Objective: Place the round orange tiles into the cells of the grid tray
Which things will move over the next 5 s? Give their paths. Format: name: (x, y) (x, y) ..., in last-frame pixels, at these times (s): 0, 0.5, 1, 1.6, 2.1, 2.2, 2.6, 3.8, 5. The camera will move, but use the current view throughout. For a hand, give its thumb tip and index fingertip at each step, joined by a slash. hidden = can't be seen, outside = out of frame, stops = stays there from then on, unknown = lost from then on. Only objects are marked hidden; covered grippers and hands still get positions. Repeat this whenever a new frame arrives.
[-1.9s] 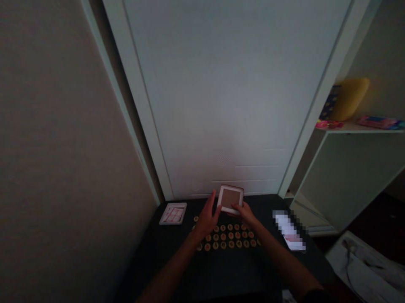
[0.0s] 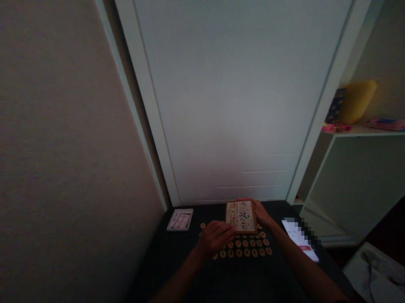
square box lid with brown inside: (241, 216) (233, 203) (229, 210) (224, 210) (228, 209) stops
white tray with red grid: (180, 220) (180, 220) (180, 220) (179, 218) (178, 218) (178, 219) (180, 212) (226, 213) (226, 221)
left hand: (231, 239)/(236, 232) (223, 234)/(224, 229) (193, 227)/(196, 219) (183, 232)/(185, 221) (184, 233)/(186, 224) (185, 232)/(185, 225) (186, 224)/(185, 217) (223, 213)/(224, 215) (223, 219)/(224, 221)
right hand: (245, 205)/(239, 202) (242, 203)/(242, 207) (236, 203)/(237, 200) (226, 216)/(227, 206) (227, 212)/(228, 204) (229, 212)/(230, 204) (234, 212)/(234, 205) (234, 212)/(235, 207) (232, 214)/(229, 215)

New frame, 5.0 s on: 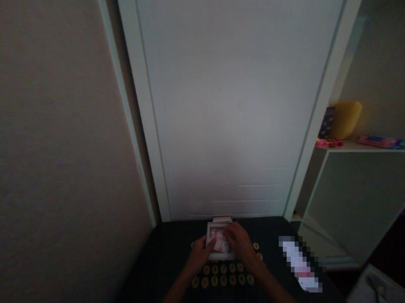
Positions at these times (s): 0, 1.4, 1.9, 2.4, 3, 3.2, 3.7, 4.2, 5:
white tray with red grid: (221, 241) (223, 256) (230, 292) outside stops
round orange tile: (232, 280) (232, 280) (232, 280) (232, 280) (232, 280) (232, 280) (232, 280) (232, 280) (223, 276)
left hand: (218, 239)/(218, 241) (217, 241)/(218, 248) (218, 289)/(213, 267) outside/(209, 289) outside/(211, 295) outside/(210, 294) outside/(208, 292) outside/(209, 296) outside
right hand: (227, 232)/(224, 233) (229, 245)/(227, 251) (238, 273)/(235, 271) outside/(237, 294) outside/(237, 302) outside/(236, 302) (240, 288)/(233, 285) (228, 282)/(226, 286) (226, 284)/(225, 280)

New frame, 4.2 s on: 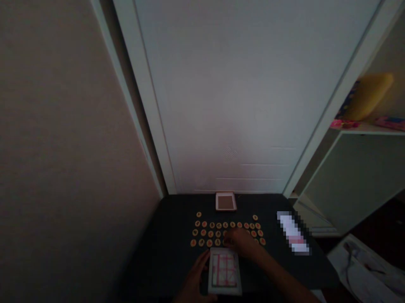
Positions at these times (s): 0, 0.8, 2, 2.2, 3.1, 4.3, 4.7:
round orange tile: (226, 242) (226, 241) (232, 221) (232, 216) (227, 223) (233, 229) (240, 228)
left hand: (210, 301)/(212, 253) (216, 300)/(215, 275) (212, 279)/(210, 267) (210, 244)/(214, 238) (226, 223)/(231, 220) (231, 230)/(234, 229) (234, 232)/(236, 234)
right hand: (228, 244)/(226, 246) (226, 245)/(225, 243) (233, 226)/(231, 219) (233, 221)/(231, 215) (228, 228)/(225, 221) (234, 234)/(230, 226) (241, 234)/(236, 225)

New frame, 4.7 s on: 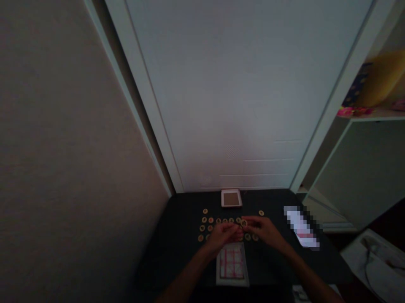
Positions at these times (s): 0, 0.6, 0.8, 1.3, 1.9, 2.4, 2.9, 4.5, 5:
round orange tile: (244, 223) (257, 223) (253, 226) (222, 249) stops
left hand: (238, 227)/(241, 229) (221, 245)/(221, 245) (220, 256)/(220, 250) (220, 264)/(220, 255) (219, 263)/(217, 264) (220, 266)/(218, 247) (217, 267)/(218, 247) (219, 258)/(219, 246) (218, 257)/(218, 246)
right hand: (245, 229)/(241, 220) (257, 226)/(254, 220) (254, 229)/(251, 224) (225, 249)/(225, 248) (224, 250)/(226, 252) (223, 250)/(226, 255) (222, 247)/(224, 252) (233, 277)/(219, 263) (239, 272)/(224, 260)

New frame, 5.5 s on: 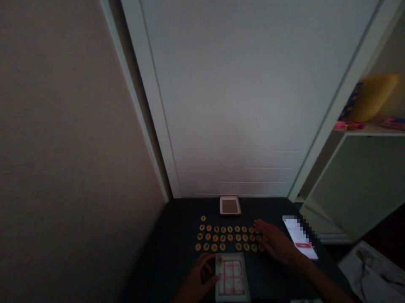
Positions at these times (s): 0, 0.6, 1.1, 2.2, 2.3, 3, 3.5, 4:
round orange tile: (230, 229) (230, 229) (230, 229) (230, 226) (232, 221) (245, 210) (247, 210) (245, 207)
left hand: (217, 278)/(218, 258) (213, 289)/(218, 260) (216, 283)/(218, 260) (217, 284)/(218, 260) (217, 281)/(216, 258) (212, 256)/(214, 250) (213, 256)/(216, 252) (213, 258)/(215, 255)
right hand: (261, 241)/(254, 227) (256, 231)/(253, 213) (235, 232)/(231, 229) (233, 227)/(230, 227) (234, 224)/(231, 222) (246, 211)/(243, 210) (248, 210)/(248, 211) (246, 209)/(244, 204)

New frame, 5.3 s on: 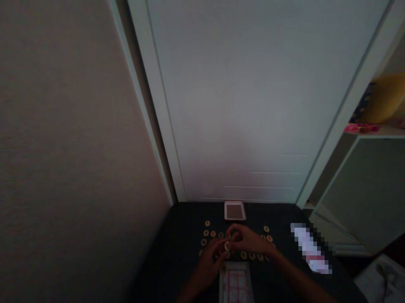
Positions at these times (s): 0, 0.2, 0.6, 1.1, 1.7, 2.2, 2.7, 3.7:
round orange tile: (227, 246) (227, 246) (226, 249) (227, 251) (232, 252) (232, 255) (233, 254) (232, 270)
left hand: (227, 253)/(229, 243) (229, 252)/(229, 245) (229, 254)/(228, 247) (230, 256)/(225, 252) (236, 258)/(230, 254) (236, 260)/(230, 253) (234, 262)/(232, 253) (224, 288)/(226, 266)
right hand: (229, 248)/(228, 238) (228, 249)/(227, 237) (228, 251)/(227, 240) (231, 253)/(228, 242) (236, 257)/(237, 249) (235, 256)/(238, 251) (236, 257)/(237, 250) (233, 272)/(236, 268)

